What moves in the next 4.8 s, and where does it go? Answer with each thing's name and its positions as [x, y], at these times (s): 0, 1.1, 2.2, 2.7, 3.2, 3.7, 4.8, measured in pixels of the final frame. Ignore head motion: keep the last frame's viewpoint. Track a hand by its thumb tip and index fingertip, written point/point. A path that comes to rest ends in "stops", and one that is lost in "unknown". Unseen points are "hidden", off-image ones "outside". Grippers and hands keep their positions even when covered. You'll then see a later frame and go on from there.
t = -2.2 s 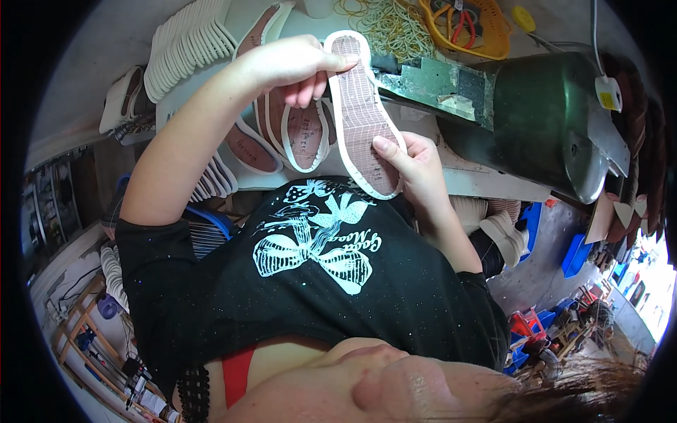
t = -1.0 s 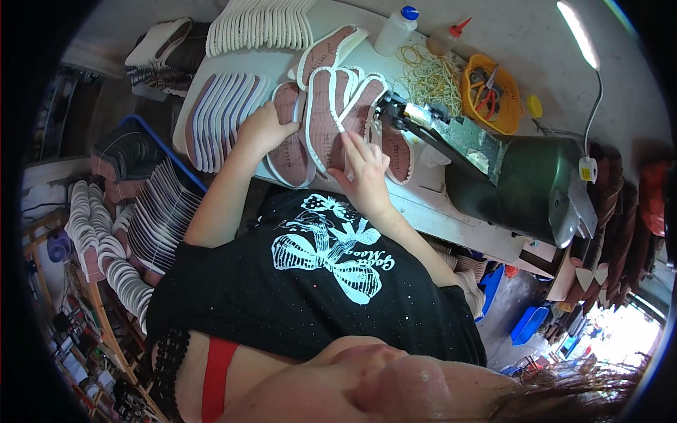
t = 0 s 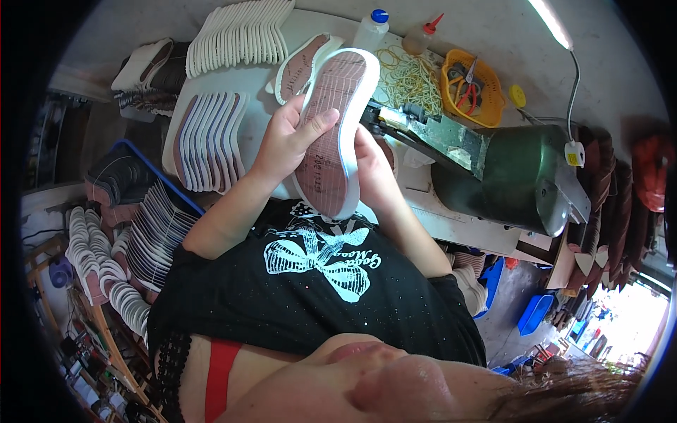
pink insole with white edging: [332, 135] [351, 135] [381, 123] [371, 111] [360, 98] [338, 131] [377, 127]
left hand: [335, 114]/[336, 102] [369, 143]/[373, 122] [390, 83]/[378, 78] [390, 89]/[397, 64] [375, 97]/[359, 88] [369, 109]/[350, 115] [385, 89]/[362, 105]
right hand: [350, 145]/[331, 128] [354, 179]/[354, 182] [384, 162]/[373, 158] [379, 133]/[366, 130] [389, 121]/[370, 120] [394, 120]/[377, 122] [366, 171]/[356, 176]

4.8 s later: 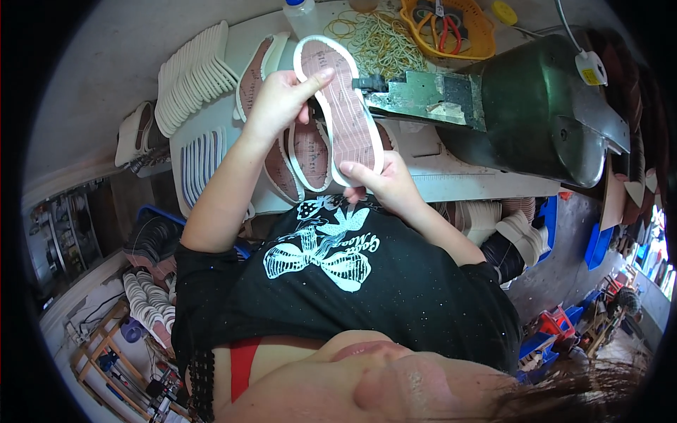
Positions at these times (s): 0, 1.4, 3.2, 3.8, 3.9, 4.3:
pink insole with white edging: [343, 114] [304, 176] [253, 171] [201, 230] [197, 235] [186, 298]
left hand: [331, 72]/[320, 98] [338, 108]/[323, 123] [292, 109]/[281, 70] [251, 142]/[240, 117] [245, 149]/[237, 125] [282, 234]/[262, 221]
right hand: [344, 168]/[340, 173] [357, 100]/[342, 110] [320, 192]/[322, 193] [310, 216]/[310, 213] [310, 219]/[312, 214] [312, 222]/[305, 214]

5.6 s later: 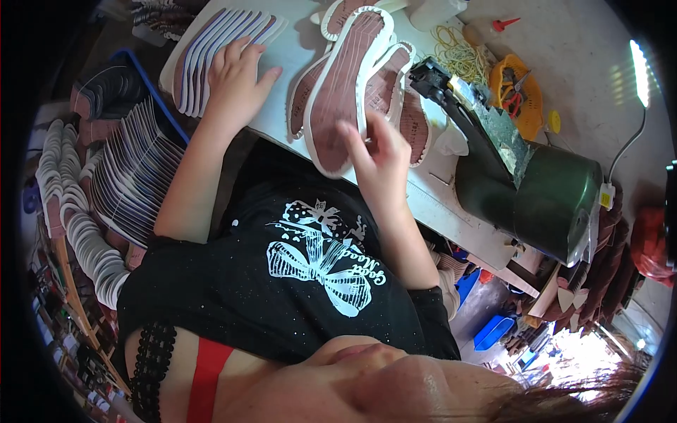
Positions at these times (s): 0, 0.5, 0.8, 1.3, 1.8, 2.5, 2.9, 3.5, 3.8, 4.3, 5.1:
pink insole with white edging: [257, 48] [257, 48] [246, 76] [389, 74] [416, 126] [430, 115] [428, 91] [448, 96] [446, 86] [443, 69] [404, 103]
left hand: [278, 71]/[265, 45] [264, 61]/[248, 66] [252, 71]/[242, 69] [377, 95]/[363, 97] [427, 88]/[433, 85] [444, 120]/[444, 98] [446, 71]/[441, 58] [453, 58]/[440, 49] [452, 51]/[436, 42] [450, 73]/[443, 55] [450, 89]/[412, 83]
right hand: [344, 134]/[356, 120] [347, 129]/[357, 113] [359, 152]/[360, 145] [355, 153]/[375, 111] [455, 150]/[404, 122] [422, 142]/[412, 140] [431, 112]/[418, 120] [456, 128]/[445, 120] [436, 127]/[422, 120] [466, 97]/[442, 89] [472, 102]/[453, 90]

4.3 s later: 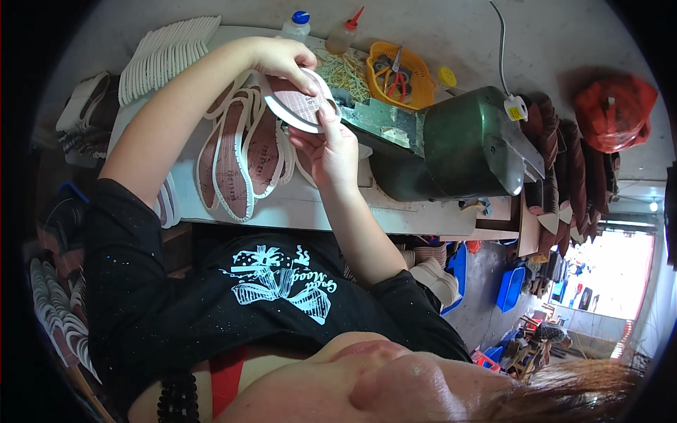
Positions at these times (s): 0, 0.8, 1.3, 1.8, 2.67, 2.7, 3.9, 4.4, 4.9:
pink insole with white edging: [296, 97] [274, 145] [306, 148] [313, 123] [305, 98] [304, 98] [327, 130] [248, 140] [222, 140]
left hand: [310, 95]/[301, 82] [311, 110]/[283, 122] [315, 114]/[292, 130] [318, 90]/[291, 101] [315, 95]/[295, 91] [312, 95]/[293, 92] [317, 79]/[292, 96] [189, 146]/[172, 142] [162, 162]/[156, 172]
right hand: [328, 109]/[308, 113] [333, 109]/[315, 109] [317, 130]/[307, 131] [300, 175]/[290, 178] [328, 105]/[306, 110] [328, 105]/[306, 110] [333, 155]/[322, 160] [259, 168]/[264, 162] [247, 218]/[251, 182]

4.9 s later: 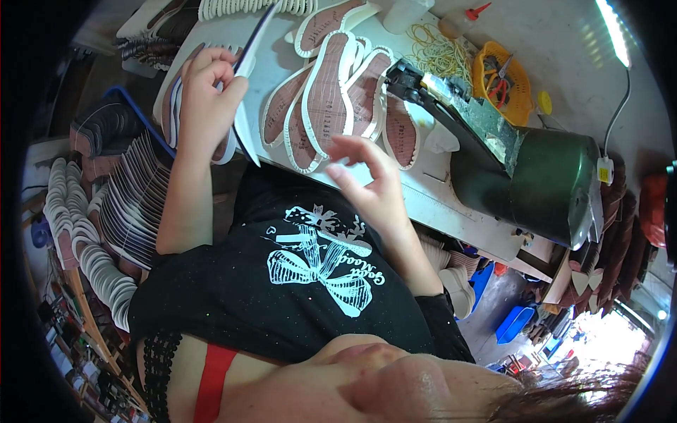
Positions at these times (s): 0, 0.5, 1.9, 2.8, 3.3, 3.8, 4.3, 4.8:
pink insole with white edging: [246, 85] [339, 94] [380, 88] [410, 115] [410, 99] [415, 92] [422, 96] [419, 84]
left hand: [239, 84]/[228, 93] [315, 54]/[319, 42] [397, 101]/[387, 81] [418, 81]/[426, 71] [428, 105]/[424, 77] [437, 87]/[430, 62] [442, 66]/[423, 50] [434, 44]/[404, 27]
right hand: [323, 174]/[339, 137] [361, 184]/[356, 151] [388, 134]/[385, 132] [445, 119]/[407, 112] [411, 125]/[400, 126] [417, 122]/[407, 131] [448, 101]/[431, 109] [423, 119]/[400, 120]

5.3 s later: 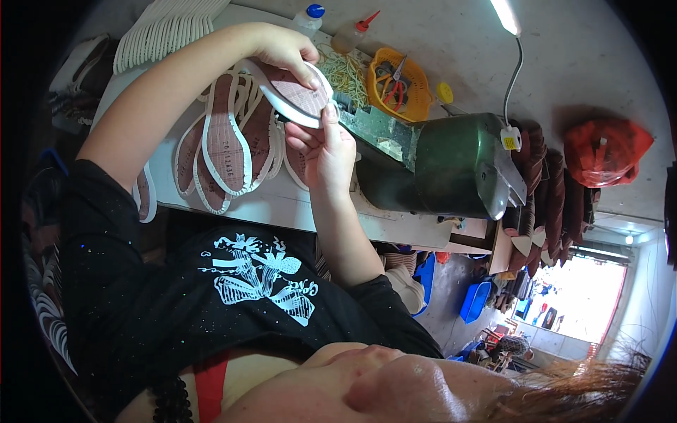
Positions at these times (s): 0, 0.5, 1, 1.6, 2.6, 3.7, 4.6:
pink insole with white edging: [291, 90] [271, 135] [300, 134] [320, 104] [262, 147] [223, 137] [203, 129]
pink insole with white edging: hidden hidden hidden hidden hidden [151, 153] [235, 126]
left hand: [311, 91]/[296, 80] [313, 103]/[288, 112] [313, 110]/[293, 115] [322, 69]/[287, 72] [313, 110]/[292, 118] [168, 115]/[155, 113] [229, 128]/[220, 127]
right hand: [334, 109]/[308, 114] [320, 118]/[306, 117] [319, 129]/[306, 129] [316, 139]/[297, 141] [333, 106]/[311, 104] [234, 170]/[245, 149] [251, 187]/[253, 150]

